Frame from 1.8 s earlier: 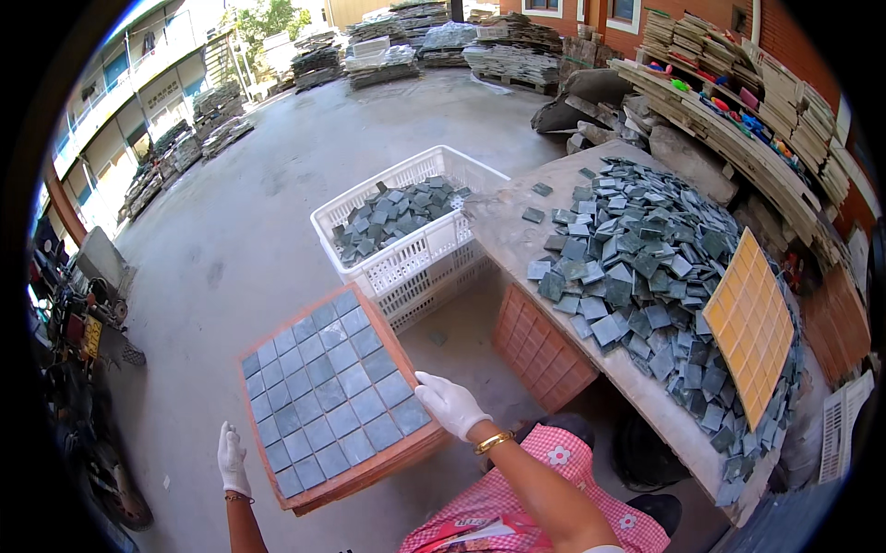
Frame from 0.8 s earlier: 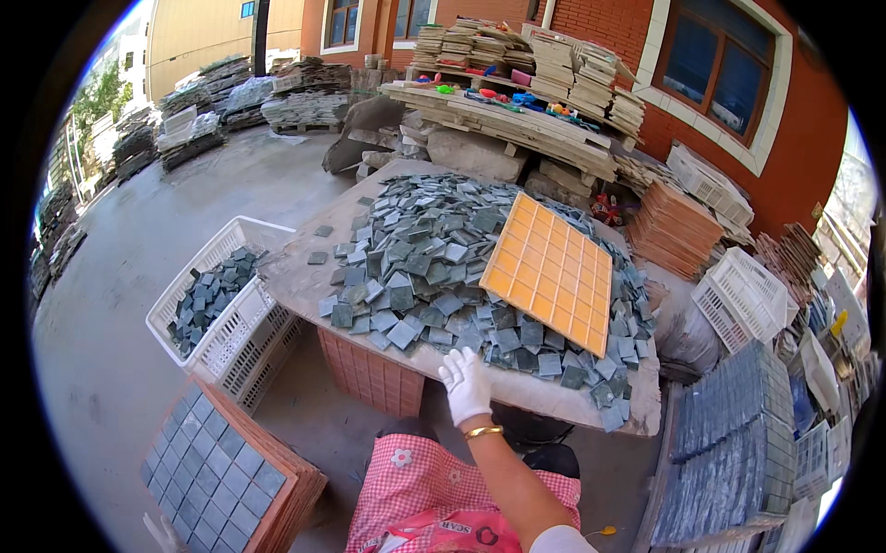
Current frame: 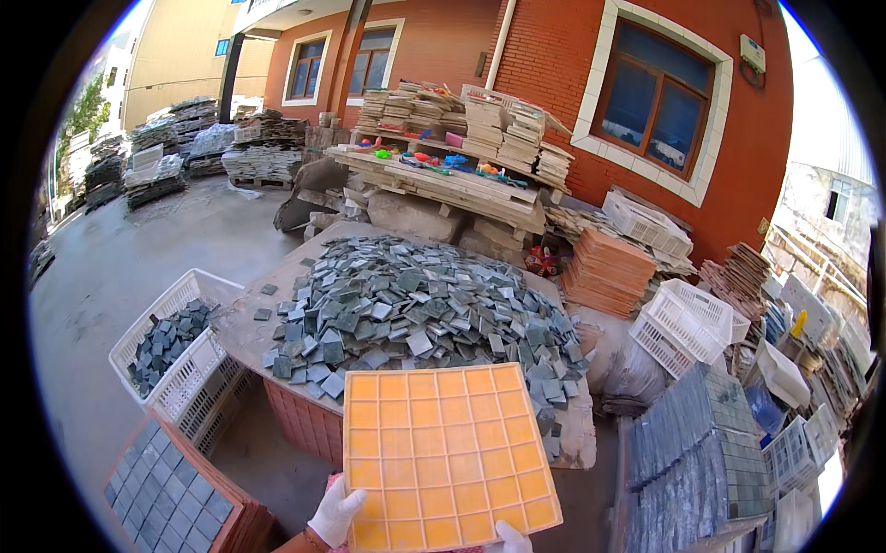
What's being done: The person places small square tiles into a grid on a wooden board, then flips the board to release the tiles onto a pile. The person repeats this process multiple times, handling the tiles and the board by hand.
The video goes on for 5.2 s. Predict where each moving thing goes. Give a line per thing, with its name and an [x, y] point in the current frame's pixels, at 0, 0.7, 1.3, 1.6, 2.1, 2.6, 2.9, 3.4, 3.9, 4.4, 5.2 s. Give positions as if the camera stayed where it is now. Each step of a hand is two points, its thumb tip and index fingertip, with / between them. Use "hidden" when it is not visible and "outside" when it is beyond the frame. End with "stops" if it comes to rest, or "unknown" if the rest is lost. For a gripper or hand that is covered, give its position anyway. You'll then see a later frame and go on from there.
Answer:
yellow grid board: [443, 453] [433, 487] stops
small handful of gray-green tiles: hidden hidden hidden hidden hidden [431, 313] [439, 323] [444, 402] [455, 410] [455, 410] hidden
large handful of gray-green tiles: hidden hidden hidden hidden hidden hidden hidden [454, 356] [436, 370] [418, 437] [438, 471]
left hand: [365, 492]/[367, 474] [359, 502]/[354, 498] [406, 366]/[426, 320] [416, 345]/[421, 303] [419, 338]/[430, 301] [424, 339]/[432, 301] [439, 359]/[451, 328] [429, 434]/[434, 425] [436, 375]/[427, 358] [419, 458]/[422, 438] [428, 516]/[430, 480]
right hand: [493, 536]/[487, 528] outside/[513, 551] [475, 355]/[474, 307] [477, 337]/[471, 304] [453, 340]/[455, 303] [452, 343]/[455, 312] [451, 364]/[457, 334] [462, 351]/[474, 330] [437, 368]/[451, 346] [419, 443]/[424, 425] [428, 493]/[437, 459]

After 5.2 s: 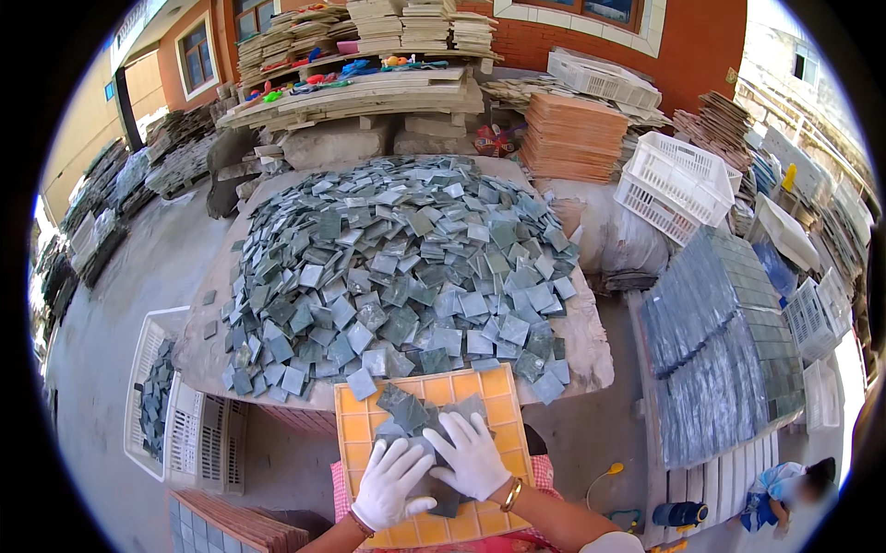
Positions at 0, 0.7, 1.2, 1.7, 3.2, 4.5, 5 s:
dark square stone tile: hidden hidden hidden hidden hidden [430, 521] [380, 535]
left hand: [438, 500]/[428, 458] [426, 499]/[413, 462] outside outside [435, 479]/[429, 466] [432, 533]/[423, 506] [380, 547]/[374, 520]
right hand: [434, 468]/[429, 429] [467, 503]/[458, 476] [513, 501]/[517, 481] [499, 502]/[503, 484] [470, 488]/[478, 459] [538, 502]/[532, 492] [531, 526]/[524, 501]

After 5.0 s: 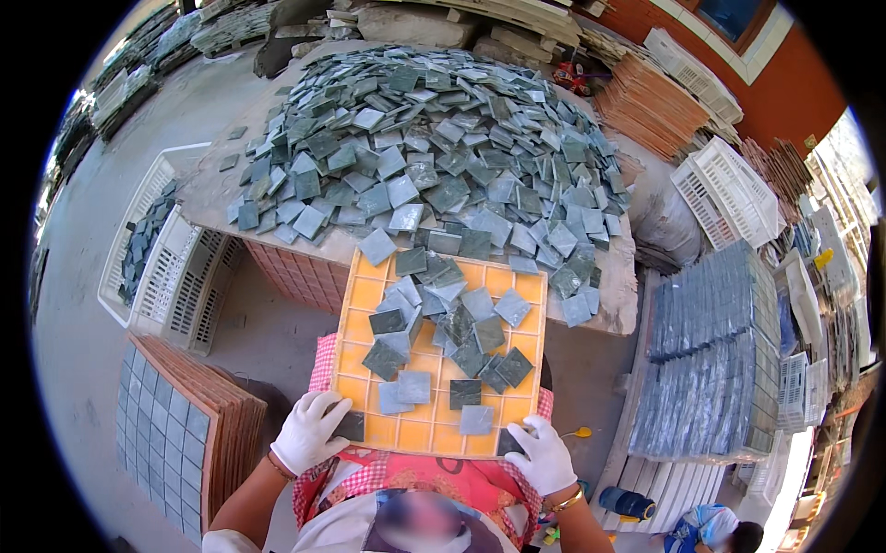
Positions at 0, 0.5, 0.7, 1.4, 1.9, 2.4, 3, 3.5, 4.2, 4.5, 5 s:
dark square stone tile: hidden hidden hidden [497, 374] [494, 375] [390, 409] [368, 433] [384, 433] stops
dark square stone tile: [514, 366] [514, 366] [514, 366] [518, 368] [517, 372] [476, 459] [486, 441] stops
dark square stone tile: [465, 394] [465, 394] [465, 394] [465, 394] [465, 394] [465, 394] [465, 394] [465, 394] [459, 439] [449, 438] hidden
mottled square stone tile: [395, 398] [395, 398] [395, 398] [395, 398] [395, 398] [395, 398] [395, 398] [395, 398] [400, 402] [384, 426] [419, 435]
gray-green square stone tile: [476, 420] [476, 420] [476, 420] [476, 420] [476, 420] [476, 421] [486, 374] stops
left hand: [344, 439]/[349, 405] [369, 449]/[368, 411] [363, 446]/[362, 412] [431, 432]/[442, 394] [488, 386]/[506, 357] [389, 429]/[388, 388] [365, 450]/[363, 414] [383, 449]/[382, 418] [416, 424]/[414, 382] [369, 416]/[385, 418] [408, 441]/[423, 422]
right hand: [508, 458]/[511, 428] [502, 447]/[512, 416] [508, 444]/[519, 419] [510, 385]/[527, 352] [511, 388]/[526, 362] [471, 478]/[473, 445] [488, 457]/[489, 428] [468, 430]/[489, 404] [465, 456]/[462, 422] [453, 454]/[450, 424] [419, 456]/[423, 416]

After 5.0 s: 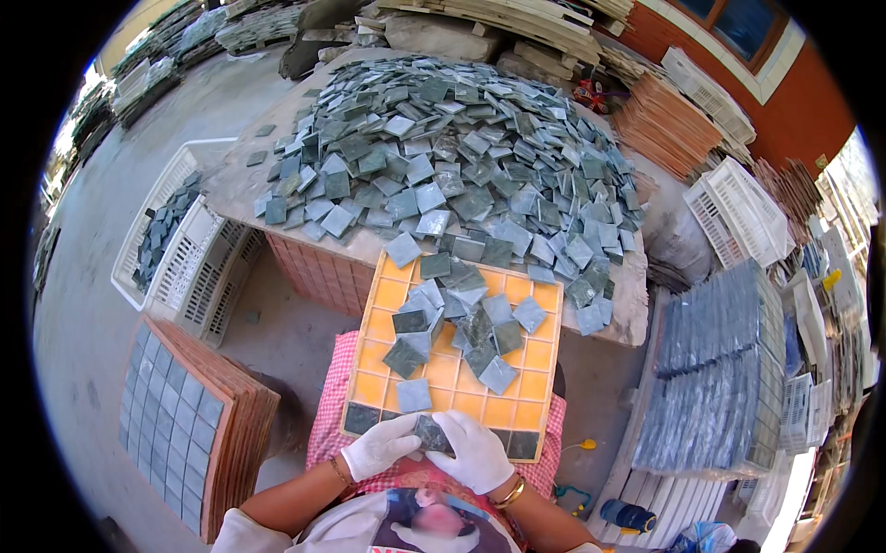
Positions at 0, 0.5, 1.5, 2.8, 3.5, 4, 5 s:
gray-green square stone tile: [414, 395] [417, 395] [438, 395] [489, 400] [503, 414] stops
dark square stone tile: [508, 336] [508, 336] [508, 336] [508, 336] [508, 336] [508, 336] [530, 393]
left hand: [421, 438]/[436, 421] [416, 417]/[413, 378] [387, 378]/[392, 367] [454, 373]/[459, 352] [477, 381]/[478, 346] [460, 426]/[470, 387] [416, 389]/[420, 362]
right hand: [429, 455]/[436, 415] [429, 457]/[433, 429] [443, 414]/[447, 375] [487, 430]/[500, 403] [506, 429]/[509, 401] [506, 402]/[516, 383] [531, 418]/[539, 383]

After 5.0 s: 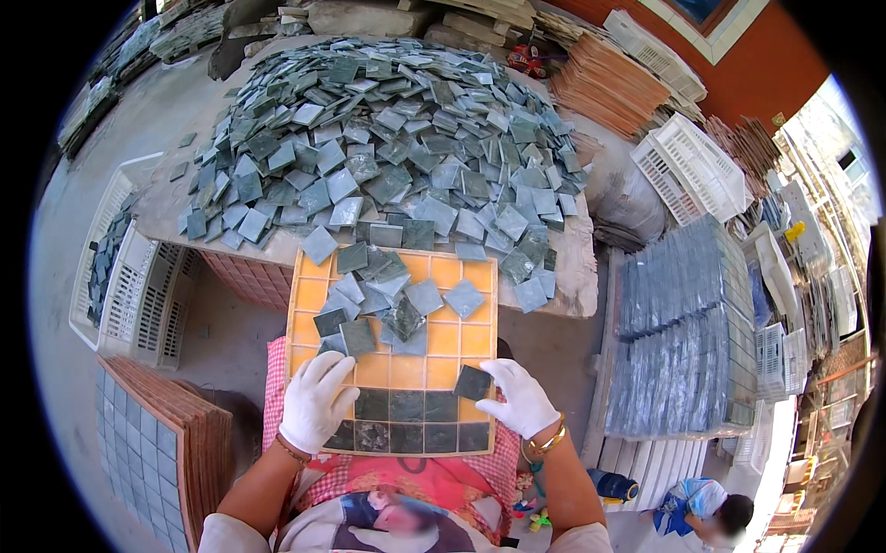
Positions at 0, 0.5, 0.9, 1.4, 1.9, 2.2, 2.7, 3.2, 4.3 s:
dark square stone tile: [472, 383] [481, 406] [471, 405] stops
dark square stone tile: [335, 348] [331, 360] [338, 358] [341, 356] [311, 399] [315, 398] [305, 395] stops
dark square stone tile: [357, 336] [357, 336] [357, 336] [361, 339] [340, 400] stops
gray-green square stone tile: hidden hidden hidden hidden [355, 351] [355, 351] [350, 351] [366, 356] [323, 364]
left hand: [352, 392]/[351, 363] [319, 376]/[315, 348] [356, 375]/[331, 323] [349, 377]/[328, 350] [310, 419]/[310, 381] [315, 417]/[315, 384] [303, 408]/[292, 393] [307, 423]/[295, 420] [323, 380]/[319, 349]
right hand: [481, 406]/[484, 368] [489, 419]/[485, 389] [466, 409]/[466, 373] [374, 354]/[369, 320] [355, 420]/[352, 383] [354, 418]/[348, 386] [363, 371]/[348, 331] [386, 354]/[363, 352] [361, 344]/[347, 310]

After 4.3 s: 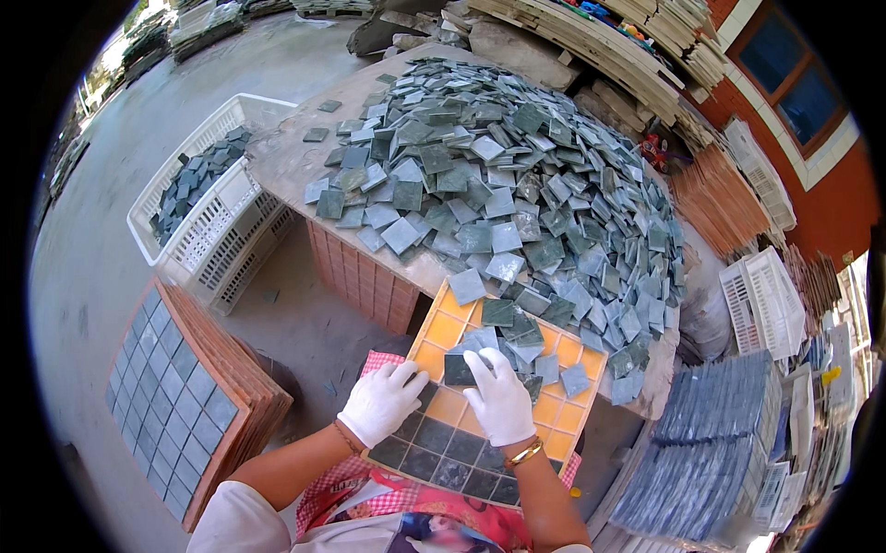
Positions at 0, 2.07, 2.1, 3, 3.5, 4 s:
dark square stone tile: [460, 369] hidden hidden [445, 401] stops
gray-green square stone tile: hidden [449, 387] [445, 390] [496, 429] stops
gray-green square stone tile: hidden [502, 393] [502, 393] [518, 398] [516, 395] [533, 428]
left hand: [415, 407]/[425, 379] [440, 405]/[446, 377] [435, 408]/[440, 381] [488, 432]/[499, 419] [485, 443]/[499, 410] [490, 436]/[507, 412]
right hand: [468, 388]/[471, 356] [463, 438]/[475, 412] [461, 435]/[472, 411] [529, 399]/[544, 386] [513, 405]/[532, 392] [535, 441]/[551, 416]

